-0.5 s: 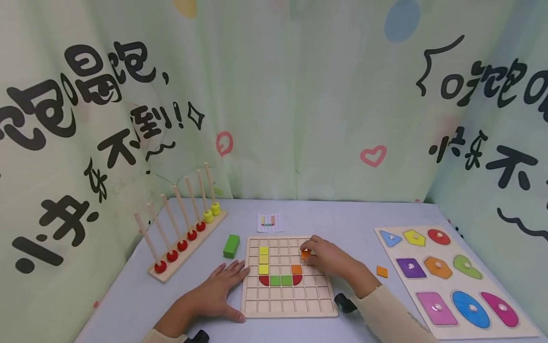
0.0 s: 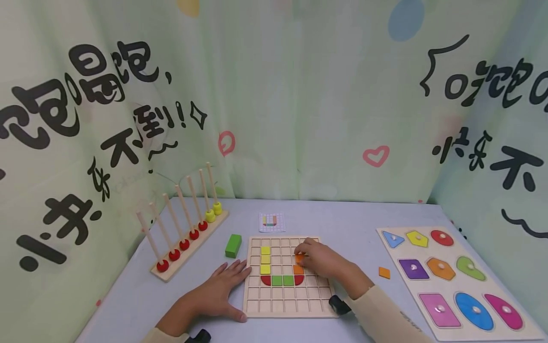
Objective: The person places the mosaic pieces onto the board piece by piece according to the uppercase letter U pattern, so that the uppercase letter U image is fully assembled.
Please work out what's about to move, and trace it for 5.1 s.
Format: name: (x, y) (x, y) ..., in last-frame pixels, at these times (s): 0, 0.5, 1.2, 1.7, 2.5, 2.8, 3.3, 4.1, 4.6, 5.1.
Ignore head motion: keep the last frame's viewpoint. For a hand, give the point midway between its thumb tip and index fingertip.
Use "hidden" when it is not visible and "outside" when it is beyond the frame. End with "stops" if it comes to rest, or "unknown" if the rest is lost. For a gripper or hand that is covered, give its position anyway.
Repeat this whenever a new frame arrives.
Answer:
orange square mosaic tile: (384, 272) (384, 272) (384, 272) (384, 272) (384, 272) hidden hidden (385, 273) (377, 270) (370, 268)
right hand: (304, 257) (301, 257) (301, 257) (302, 256) (332, 261) (345, 263) (364, 267) (386, 272) (380, 270) (371, 267)

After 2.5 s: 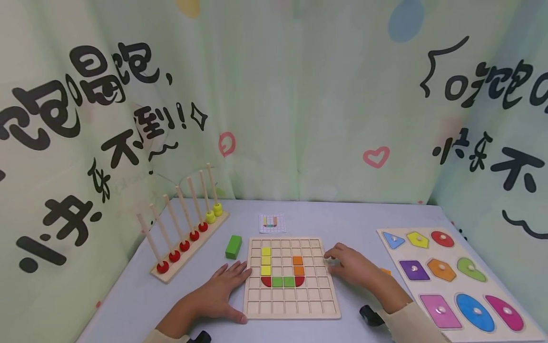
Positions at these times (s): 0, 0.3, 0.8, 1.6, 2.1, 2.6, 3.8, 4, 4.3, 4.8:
orange square mosaic tile: (386, 272) hidden hidden (386, 274) (378, 272) (371, 269) (343, 261) (339, 258) (331, 255) (317, 255)
right hand: (332, 262) (346, 264) (365, 268) (387, 274) (381, 271) (372, 268) (347, 258) (343, 255) (335, 253) (322, 254)

